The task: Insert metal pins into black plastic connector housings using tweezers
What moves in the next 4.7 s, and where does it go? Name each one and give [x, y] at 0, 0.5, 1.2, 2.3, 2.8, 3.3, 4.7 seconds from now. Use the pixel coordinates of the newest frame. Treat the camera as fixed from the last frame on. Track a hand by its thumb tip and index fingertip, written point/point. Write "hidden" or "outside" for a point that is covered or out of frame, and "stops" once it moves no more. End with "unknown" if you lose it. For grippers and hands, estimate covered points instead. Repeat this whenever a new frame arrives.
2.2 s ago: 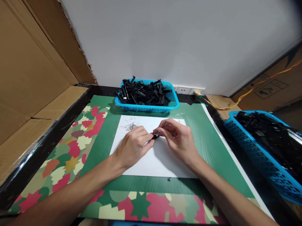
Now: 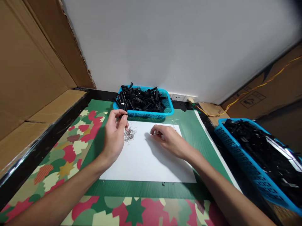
black plastic connector housing: [121, 117] [123, 117] [126, 116] [151, 134] [151, 134] [155, 140] [153, 139]
thin metal tweezers: hidden hidden [140, 122] hidden hidden [163, 134] [160, 137]
right hand: [153, 135]/[153, 136] [137, 127]/[135, 127] [136, 126]/[139, 127] [154, 136]/[154, 138] [155, 137]/[155, 139] [165, 133]/[164, 137] [161, 137]/[157, 138]

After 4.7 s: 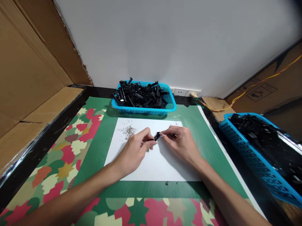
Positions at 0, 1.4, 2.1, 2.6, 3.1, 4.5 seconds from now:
black plastic connector housing: [155, 137] [156, 138] [162, 138] hidden hidden hidden
thin metal tweezers: [163, 135] [165, 126] [174, 137] hidden hidden hidden
left hand: [156, 141]/[152, 144] [154, 141]/[151, 145] [156, 134]/[157, 133] [134, 123]/[136, 120] [125, 116]/[128, 115] [150, 129]/[151, 131]
right hand: [164, 135]/[159, 136] [162, 124]/[160, 129] [173, 136]/[170, 140] unknown

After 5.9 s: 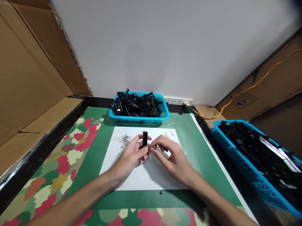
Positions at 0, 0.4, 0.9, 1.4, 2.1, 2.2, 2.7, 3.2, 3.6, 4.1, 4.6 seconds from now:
black plastic connector housing: [145, 141] [144, 141] [146, 143] [148, 143] [149, 146] [148, 145] [152, 150] [152, 147] [150, 150] [148, 151] [149, 152]
thin metal tweezers: [157, 148] [158, 157] [162, 154] [161, 158] [158, 160] [159, 160] [166, 161] [159, 152] [155, 145] [157, 150] [158, 141]
left hand: [152, 144]/[151, 139] [152, 144]/[151, 139] [145, 139]/[149, 139] [149, 142]/[154, 145] [150, 144]/[155, 146] [150, 143]/[155, 146] [151, 148]/[160, 150] [151, 147]/[159, 145] [149, 143]/[155, 140] [149, 153]/[149, 151] [148, 154]/[148, 156]
right hand: [154, 149]/[150, 150] [156, 152]/[150, 151] [156, 151]/[152, 151] [154, 154]/[150, 154] [157, 151]/[147, 156] [158, 150]/[147, 156] [162, 151]/[152, 155] [164, 149]/[152, 150] [163, 147]/[154, 149] [157, 151]/[151, 151] [154, 142]/[151, 141]

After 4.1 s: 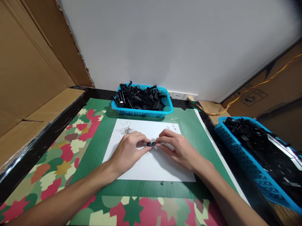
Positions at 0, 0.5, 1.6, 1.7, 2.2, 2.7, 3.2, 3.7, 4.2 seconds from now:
black plastic connector housing: [151, 144] [151, 144] [151, 145] [151, 146] [145, 132] [112, 108] [132, 118] [148, 134] [147, 132]
thin metal tweezers: [159, 143] [161, 134] [158, 134] [158, 135] [163, 123] [140, 125] [147, 128] hidden hidden
left hand: [151, 146]/[151, 144] [150, 146]/[150, 148] [150, 146]/[151, 151] [149, 146]/[151, 151] [146, 134]/[145, 131] [116, 108]/[113, 105] [135, 121]/[134, 121] [151, 137]/[151, 142] [147, 132]/[146, 138]
right hand: [160, 144]/[153, 144] [157, 135]/[154, 133] [153, 136]/[152, 141] [152, 136]/[152, 141] [160, 118]/[158, 123] [135, 131]/[134, 131] [142, 132]/[144, 132] [151, 139]/[158, 133] [151, 134]/[153, 137]

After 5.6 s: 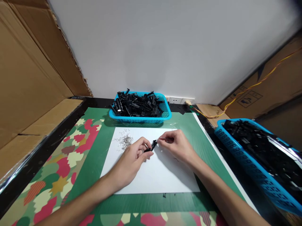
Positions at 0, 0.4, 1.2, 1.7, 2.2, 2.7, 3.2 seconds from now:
left hand: [153, 151]/[151, 150] [152, 152]/[151, 152] [151, 152]/[149, 153] [151, 154]/[150, 154] [151, 155]/[150, 157] [152, 153]/[149, 154] [145, 140]/[147, 141]
right hand: [159, 141]/[158, 144] [159, 141]/[157, 145] [161, 131]/[157, 135] [162, 126]/[159, 132] [159, 128]/[157, 136] [162, 128]/[158, 135] [159, 141]/[156, 138]

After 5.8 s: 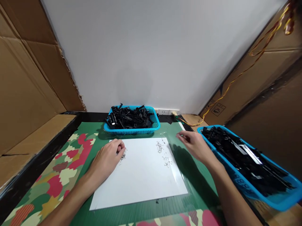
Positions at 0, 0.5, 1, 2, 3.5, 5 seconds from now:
blue basket of stacked black housings: [245, 163] [240, 158] [234, 153] [219, 140] stops
thin metal tweezers: [182, 136] hidden hidden [161, 123] [159, 147] [167, 140]
left hand: [123, 147]/[123, 151] [125, 147]/[125, 150] [125, 146]/[125, 149] [123, 143]/[124, 146] [139, 153]/[139, 150] [143, 154]/[141, 153]

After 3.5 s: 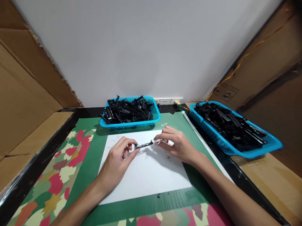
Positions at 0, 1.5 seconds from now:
thin metal tweezers: [159, 141] [169, 132]
right hand: [158, 141]/[155, 142] [166, 134]/[168, 137]

